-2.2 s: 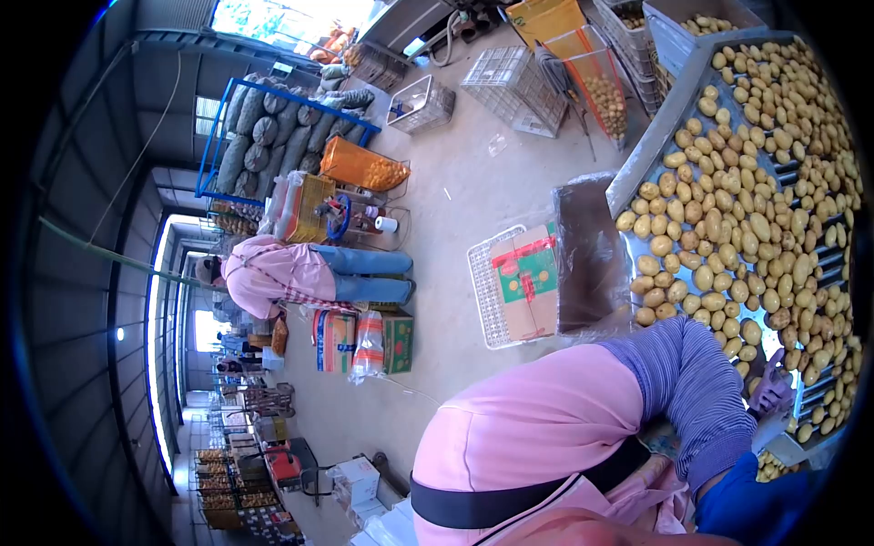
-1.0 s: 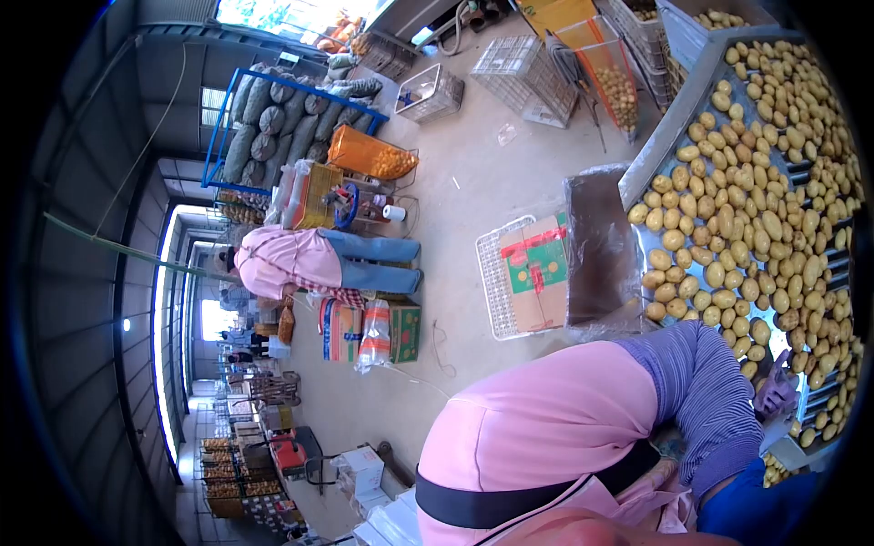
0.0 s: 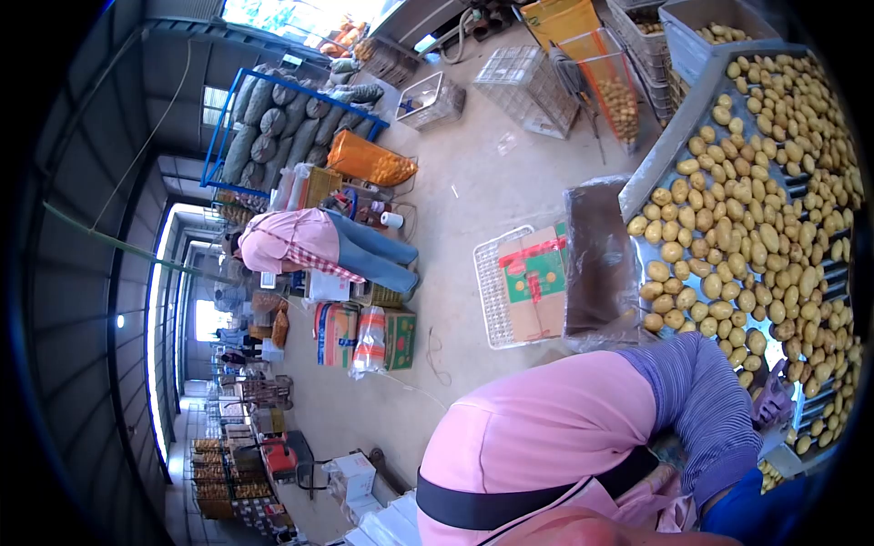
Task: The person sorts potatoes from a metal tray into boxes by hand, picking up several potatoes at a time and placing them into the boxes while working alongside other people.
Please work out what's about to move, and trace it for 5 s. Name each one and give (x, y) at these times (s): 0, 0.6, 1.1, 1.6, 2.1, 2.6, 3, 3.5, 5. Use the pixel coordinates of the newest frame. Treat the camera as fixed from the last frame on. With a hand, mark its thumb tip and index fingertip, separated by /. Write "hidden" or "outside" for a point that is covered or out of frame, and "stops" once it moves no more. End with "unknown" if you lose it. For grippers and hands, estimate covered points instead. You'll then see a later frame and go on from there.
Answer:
right hand: (797, 414)/(802, 406) (816, 423)/(825, 402) (813, 407)/(816, 394) (762, 386)/(756, 396) (750, 398)/(754, 415) (748, 382)/(752, 402) (736, 380)/(745, 399) (710, 386)/(722, 400) (738, 371)/(748, 352)

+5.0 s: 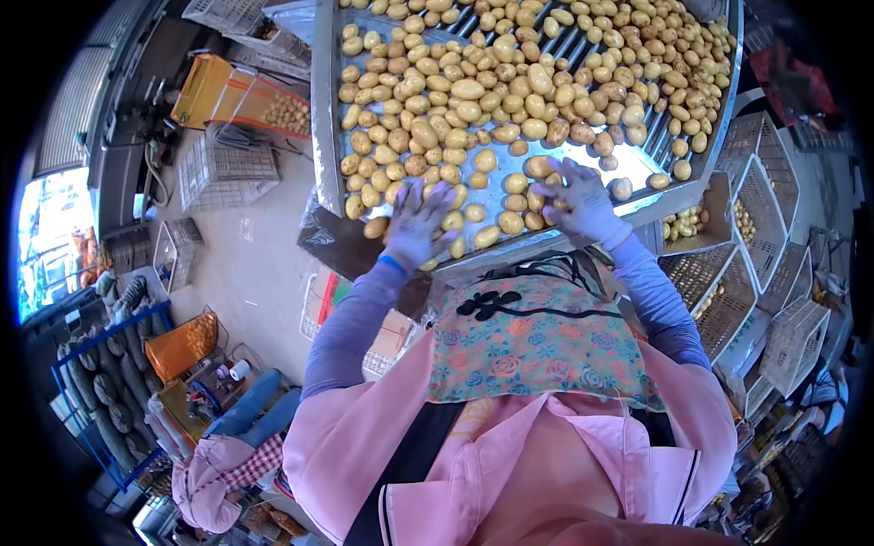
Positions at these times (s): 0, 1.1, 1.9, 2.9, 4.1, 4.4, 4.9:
yellow potato: hidden (492, 135) (632, 272) hidden hidden hidden hidden
handful of blemished potatoes: hidden hidden hidden hidden (588, 157) (604, 153) (609, 178)
left hand: (455, 227)/(455, 190) (495, 138)/(491, 124) (607, 171)/(629, 160) (486, 189)/(483, 148) (510, 96)/(511, 50) (526, 113)/(520, 60) (595, 146)/(593, 123)
right hand: (545, 208)/(537, 187) (480, 175)/(481, 165) (649, 303)/(647, 294) (744, 312)/(746, 300) (586, 167)/(591, 145) (596, 151)/(590, 135) (648, 177)/(621, 158)

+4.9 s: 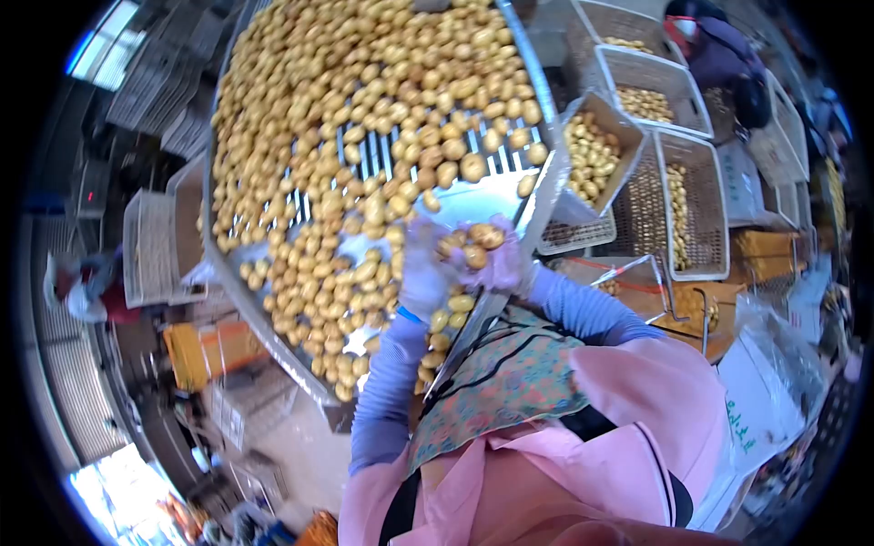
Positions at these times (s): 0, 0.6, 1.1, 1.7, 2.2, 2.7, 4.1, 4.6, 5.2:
handful of blemished potatoes: (475, 243) (726, 91) hidden hidden hidden hidden hidden hidden hidden
yellow potato: hidden hidden hidden (416, 212) (581, 105) hidden hidden hidden hidden
handful of potatoes: hidden hidden hidden hidden hidden (426, 160) (498, 231) (693, 83) hidden
left hand: (445, 230)/(429, 215) (641, 188)/(629, 128) (393, 307)/(369, 287) (424, 289)/(382, 288) (369, 309)/(336, 297) (464, 287)/(437, 262) (507, 239)/(476, 198) (479, 311)/(470, 280) (388, 340)/(358, 326)
right hand: (506, 209)/(472, 218) (730, 109)/(694, 82) (465, 228)/(453, 208) (426, 219)/(416, 199) (534, 149)/(533, 124) (419, 169)/(416, 150) (503, 217)/(466, 227) (685, 99)/(671, 89) (462, 242)/(451, 230)

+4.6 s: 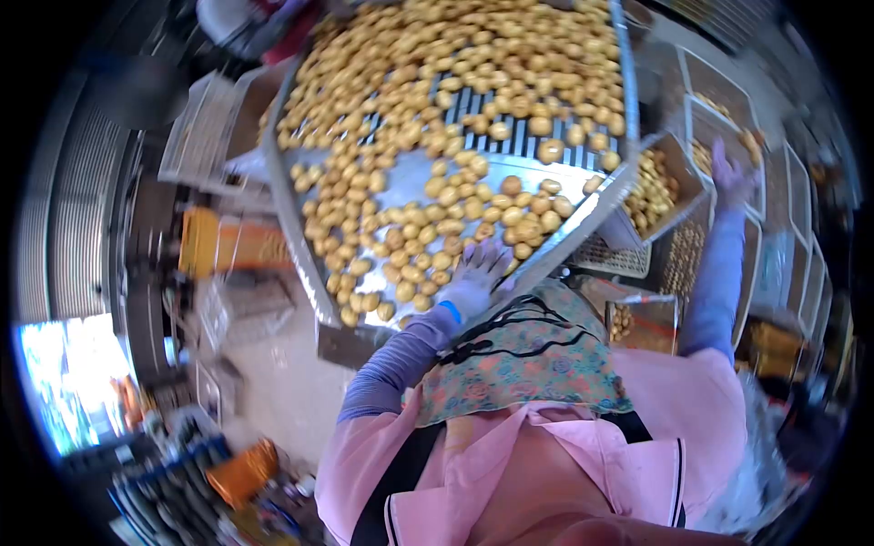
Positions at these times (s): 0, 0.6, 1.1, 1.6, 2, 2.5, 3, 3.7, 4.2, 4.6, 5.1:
small yellow potato: hidden hidden (454, 191) (527, 247) (567, 258) (609, 271) hidden hidden hidden hidden hidden
left hand: (507, 283)/(507, 251) (407, 286)/(383, 263) (452, 213)/(454, 211) (444, 185)/(432, 171) (429, 196)/(424, 178) (567, 279)/(575, 242) (416, 248)/(398, 238) (408, 241)/(379, 222) (456, 218)/(429, 193) (396, 262)/(366, 245) (401, 245)/(377, 222)
right hand: (741, 156)/(731, 144) (511, 213)/(505, 199) (449, 195)/(448, 188) (522, 213)/(503, 212) (635, 312)/(636, 300) (611, 257)/(603, 249) (671, 271)/(694, 260) (472, 124)/(471, 104) (446, 201)/(433, 176) (471, 276)/(453, 247) (524, 155)/(524, 130)

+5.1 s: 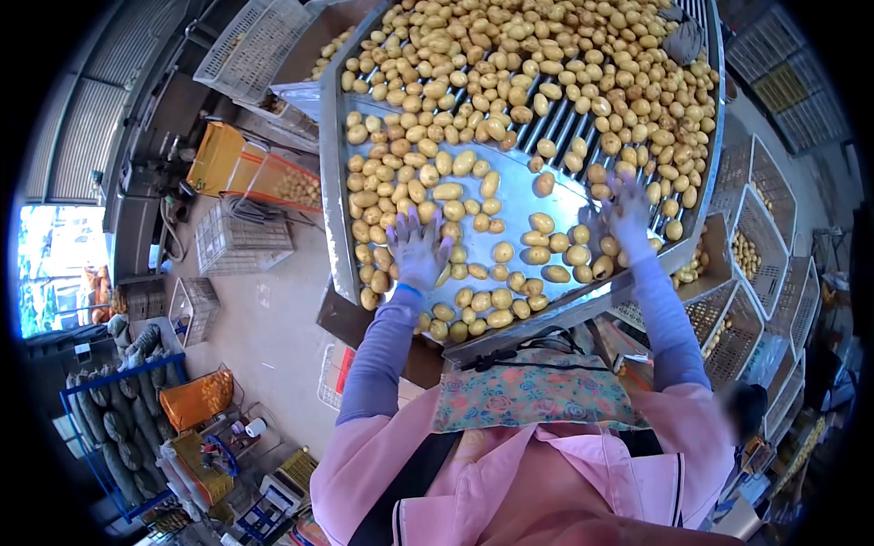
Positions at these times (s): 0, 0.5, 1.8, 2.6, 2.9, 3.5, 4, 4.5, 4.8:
handful of small potatoes: hidden hidden (495, 140) (655, 373) hidden hidden hidden hidden hidden
handful of small potatoes: hidden hidden hidden hidden hidden hidden (534, 242) (652, 330) hidden
left hand: (450, 241)/(433, 210) (520, 198)/(519, 183) (444, 120)/(444, 115) (520, 284)/(527, 255) (552, 225)/(559, 182) (548, 234)/(542, 215) (511, 206)/(511, 186) (599, 325)/(615, 290) (454, 263)/(448, 231)
right hand: (603, 197)/(612, 173) (527, 173)/(524, 162) (492, 148)/(498, 137) (677, 354)/(656, 365) (648, 375)/(656, 374) (560, 278)/(552, 265) (535, 256)/(536, 235) (666, 321)/(658, 326) (673, 368)/(680, 362)

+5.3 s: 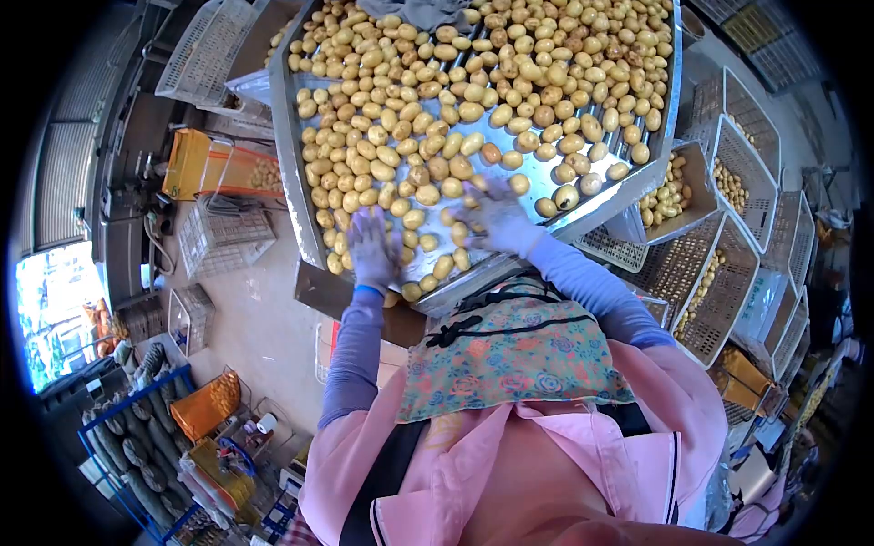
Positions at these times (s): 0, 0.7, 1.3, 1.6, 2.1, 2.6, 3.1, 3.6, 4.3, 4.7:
left hand: (399, 234)/(377, 203) (478, 207)/(471, 168) (438, 255)/(424, 220) (412, 174)/(375, 157) (414, 247)/(400, 219) (440, 176)/(436, 153) (457, 255)/(462, 221) (491, 253)/(490, 217) (522, 227)/(522, 192) (413, 224)/(401, 194)
right hand: (470, 241)/(456, 208) (527, 151)/(531, 115) (457, 266)/(442, 249) (520, 122)/(525, 95) (485, 231)/(469, 198) (494, 248)/(483, 231) (693, 178)/(690, 164) (534, 149)/(538, 115) (460, 120)/(462, 90) (472, 239)/(462, 214)

